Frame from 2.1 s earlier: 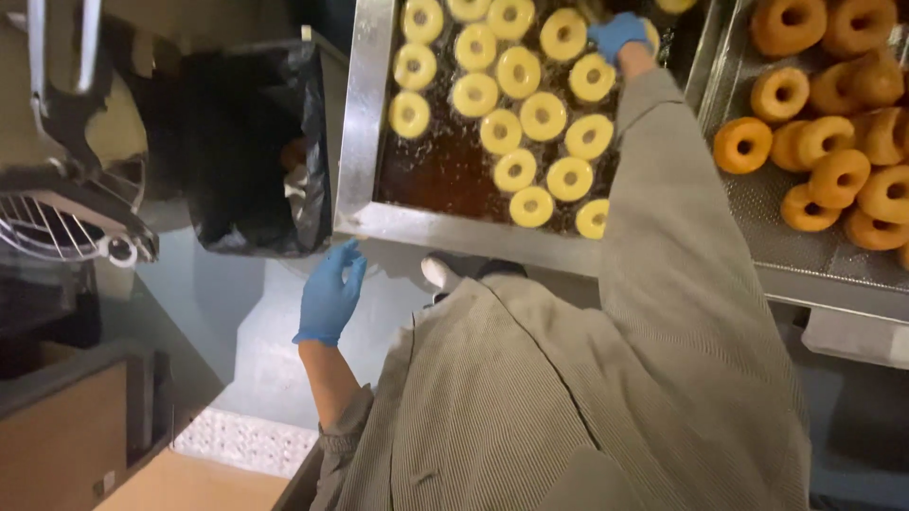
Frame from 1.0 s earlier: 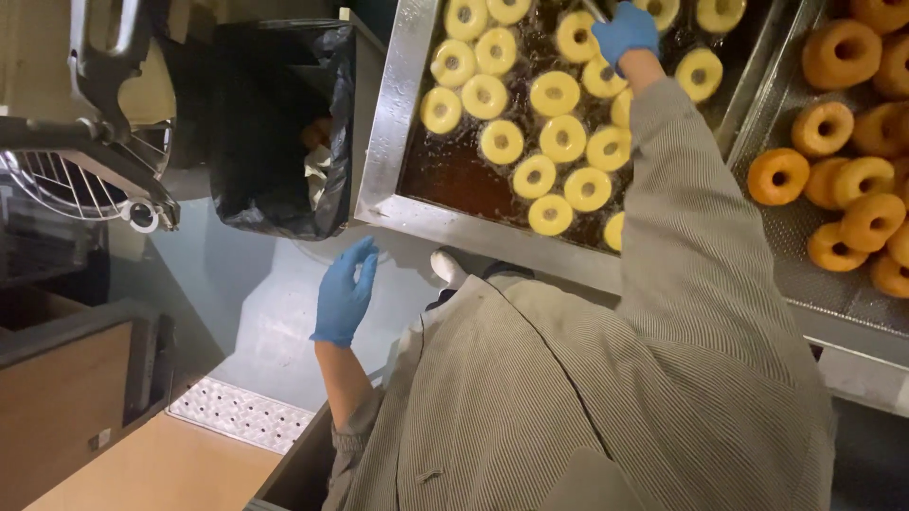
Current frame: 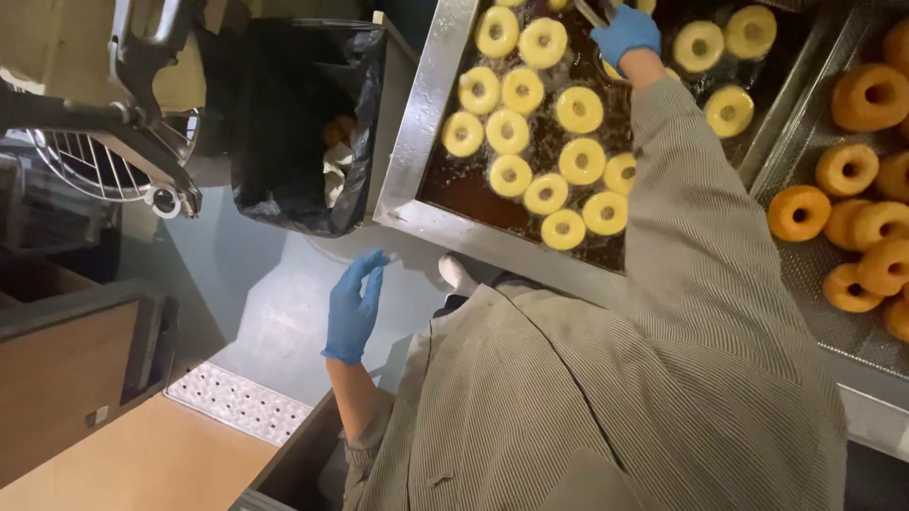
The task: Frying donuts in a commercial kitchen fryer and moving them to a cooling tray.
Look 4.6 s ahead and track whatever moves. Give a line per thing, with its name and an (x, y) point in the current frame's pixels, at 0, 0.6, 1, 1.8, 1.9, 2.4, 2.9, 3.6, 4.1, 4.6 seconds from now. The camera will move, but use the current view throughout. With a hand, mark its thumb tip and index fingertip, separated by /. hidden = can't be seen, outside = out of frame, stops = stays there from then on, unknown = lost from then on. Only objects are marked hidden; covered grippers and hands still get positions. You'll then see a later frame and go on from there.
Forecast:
metal tongs: (591, 11) (542, 22) (531, 69) (502, 153) (521, 153) (598, 157) (584, 205) (524, 211) (482, 206) (475, 197)
pale ring donut: (497, 31) (497, 31) (496, 51) (463, 141) (460, 157) (488, 178) (488, 178) hidden hidden hidden
pale ring donut: (462, 133) (462, 133) (462, 133) (462, 133) (462, 133) (462, 133) (462, 133) (462, 133) (439, 205) (452, 164)
left hand: (379, 272)/(378, 253) (373, 279)/(372, 259) (390, 260)/(390, 241) (361, 278)/(365, 257) (360, 280)/(365, 260) (380, 272)/(386, 253) (388, 278)/(393, 257) (402, 271)/(408, 251) (356, 273)/(347, 265) (328, 285)/(317, 272)
right hand: (589, 28)/(612, 22) (554, 44)/(579, 26) (541, 104)/(556, 80) (505, 182)/(520, 174) (528, 194)/(549, 174) (589, 195)/(618, 180) (590, 246)/(619, 219) (529, 236)/(554, 205) (501, 236)/(517, 207) (485, 227)/(500, 214)

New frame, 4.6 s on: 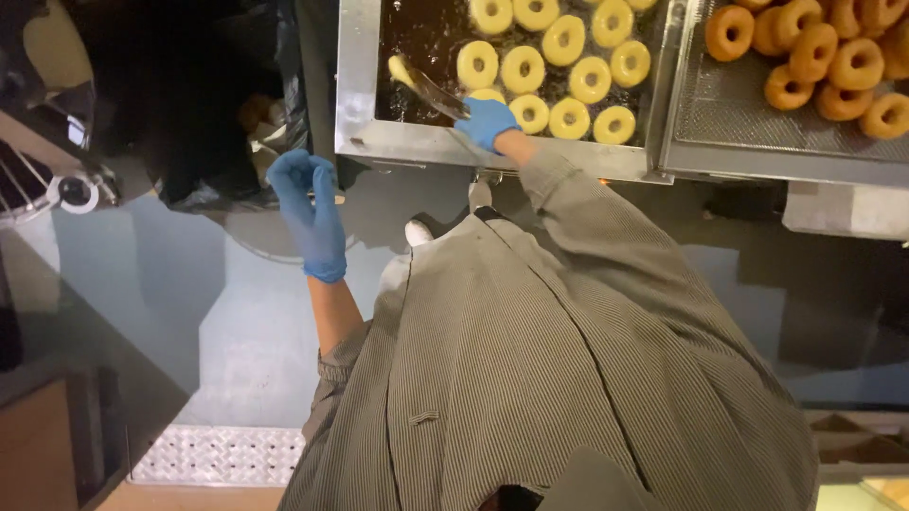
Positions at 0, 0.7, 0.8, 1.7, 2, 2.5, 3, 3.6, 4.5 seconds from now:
metal tongs: (438, 97) (530, 113) (546, 120) (608, 98) (600, 138) (659, 141) (668, 125) (770, 168) outside
pale ring donut: (402, 71) (441, 26) (441, 26) (441, 26) hidden hidden hidden hidden hidden
pale ring donut: (614, 125) (614, 125) (614, 125) (614, 125) (614, 125) (632, 123) (628, 105) (666, 100) hidden
left hand: (324, 173)/(308, 156) (342, 174)/(332, 156) (348, 170)/(338, 152) (471, 136)/(464, 110) (527, 134)/(520, 108) outside outside outside (501, 170)/(502, 173)
right hand: (456, 125)/(466, 111) (540, 144)/(559, 132) (555, 155)/(582, 144) (613, 133)/(628, 129) (613, 163)/(630, 154) (671, 172)/(689, 160) (679, 155)/(692, 143) (753, 199)/(784, 196) outside

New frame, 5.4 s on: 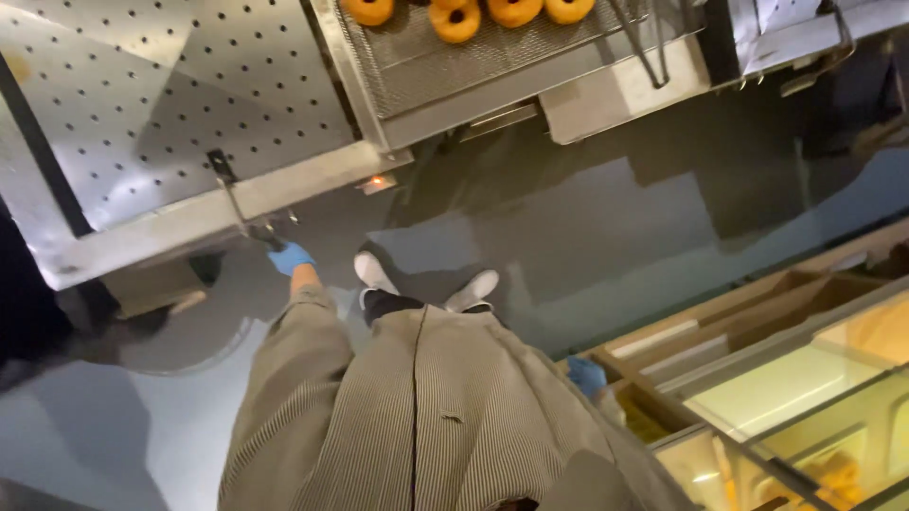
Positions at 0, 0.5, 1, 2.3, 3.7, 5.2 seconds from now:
perforated steel fryer lid: (178, 99) (155, 88) stops
left hand: (278, 239)/(276, 241) (435, 250)/(431, 253) (612, 141)/(600, 142) (739, 297)/(720, 305) (688, 344)/(681, 348) (712, 154)/(706, 174)
right hand: (585, 363)/(565, 362) (642, 248)/(639, 252) (674, 158)/(662, 157) (777, 262)/(769, 288) (679, 283)/(673, 293) (775, 67)/(760, 75)

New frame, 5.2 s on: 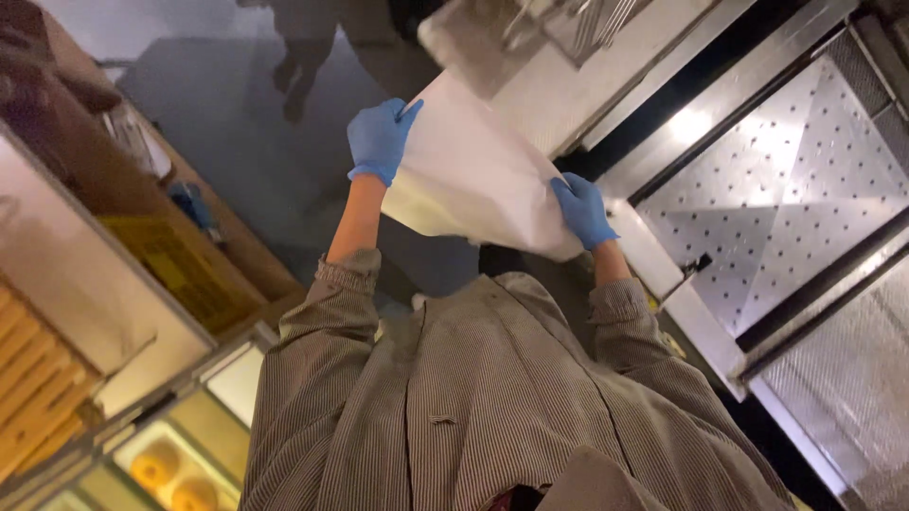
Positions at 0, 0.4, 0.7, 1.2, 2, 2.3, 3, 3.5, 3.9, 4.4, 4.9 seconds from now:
metal tongs: hidden (553, 5) (553, 5) (553, 5) (553, 5) (553, 5) (553, 5) outside outside outside outside
white parchment sheet: (476, 173) (519, 126) (511, 113) (503, 122) (525, 113) (498, 111) (265, 71) outside outside outside outside
rectangular metal tray: (504, 57) (504, 57) (504, 57) (504, 57) (537, 77) (506, 83) (253, 46) outside outside outside outside
left hand: (418, 105)/(403, 123) (456, 139)/(444, 139) (436, 103)/(437, 109) (421, 102)/(412, 95) (472, 114)/(428, 130) (423, 136)/(424, 144) (156, 158)/(163, 165) (202, 51)/(212, 57) (199, 46)/(222, 71) (194, 42)/(212, 68) (192, 43)/(213, 69)
right hand: (555, 180)/(552, 189) (585, 83)/(587, 88) (609, 71)/(610, 72) (641, 46)/(639, 44) outside (651, 48)/(663, 56) (419, 46)/(432, 50) outside (534, 23)/(594, 18) outside outside

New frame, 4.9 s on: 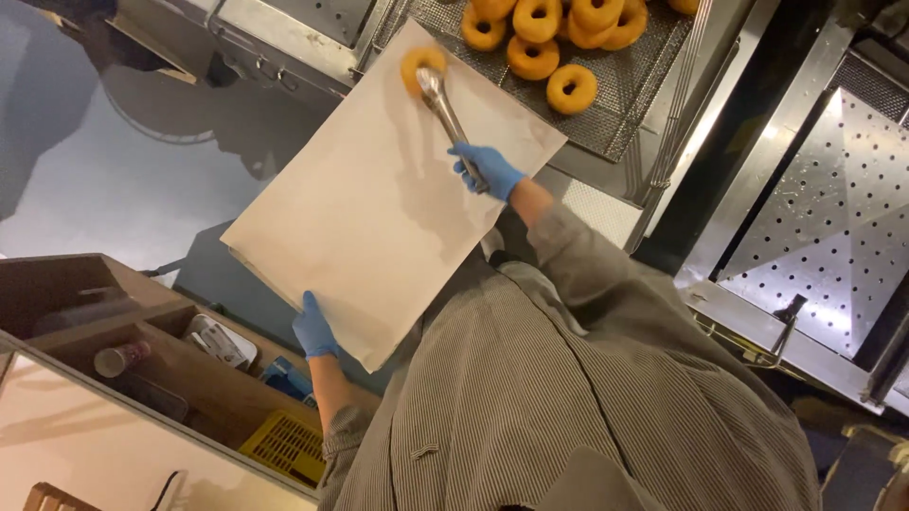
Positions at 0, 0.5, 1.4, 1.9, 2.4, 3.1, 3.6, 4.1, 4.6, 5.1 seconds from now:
metal tongs: (452, 128) (502, 48) (489, 64) (475, 137) (558, 63) (578, 147) (615, 137) (604, 142) (593, 118) (544, 104)
golden fried donut: (423, 71) (405, 63) (403, 62) (403, 58) (402, 58) (400, 59) (404, 59) stops
golden fried donut: (484, 27) (484, 27) (483, 12) (450, 80) stops
golden fried donut: (537, 17) (537, 17) (537, 17) (537, 17) (535, 8) (483, 110) (484, 110) (481, 108) (483, 108) (487, 112)
golden fried donut: (571, 89) (571, 89) (571, 89) (571, 89) (571, 89) (571, 89) (580, 82) (511, 150) (527, 134) (530, 135)
golden fried donut: (533, 55) (533, 55) (533, 55) (533, 55) (533, 55) (533, 55) (533, 55) (533, 55) (533, 55) (498, 66)
right hand: (463, 145)/(451, 155) (510, 58)/(491, 75) (496, 70)/(483, 87) (498, 162)/(485, 167) (570, 74)/(549, 93) (593, 188)/(578, 191) (634, 157)/(620, 173) (631, 184)/(633, 193) (616, 151)/(614, 166) (572, 120)/(559, 136)

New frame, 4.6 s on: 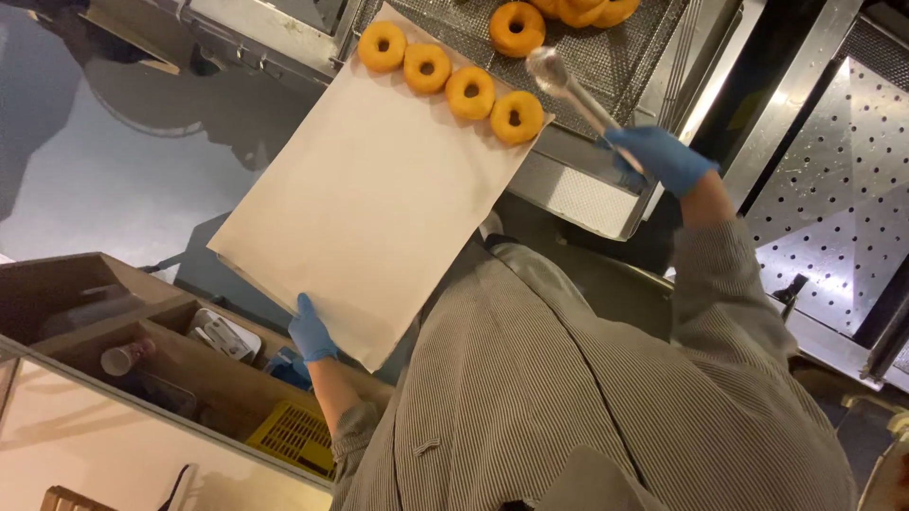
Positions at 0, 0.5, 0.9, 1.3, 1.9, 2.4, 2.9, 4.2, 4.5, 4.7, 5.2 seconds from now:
metal tongs: (582, 104) (531, 90) (429, 109) (503, 2) (451, 149) outside (474, 120) (608, 34) (589, 100) (554, 177) (538, 181)
golden fried donut: (516, 28) (480, 50) (350, 100) (359, 94) (356, 87) (358, 98) (354, 93) stops
golden fried donut: hidden hidden outside outside (392, 108) (402, 118) (400, 113) (400, 105) stops
golden fried donut: hidden hidden hidden hidden hidden outside (418, 57) (440, 136) stops
golden fried donut: hidden hidden outside outside outside outside outside outside (517, 59) (488, 164) (487, 149)
right hand: (606, 138)/(605, 153) (560, 106)/(548, 124) (466, 149)/(444, 141) (524, 37)/(540, 42) (478, 151)/(472, 172) outside/(448, 14) (512, 140)/(502, 154) (622, 56)/(610, 77) (624, 119)/(615, 138) (591, 192)/(580, 209) (590, 196)/(582, 202)

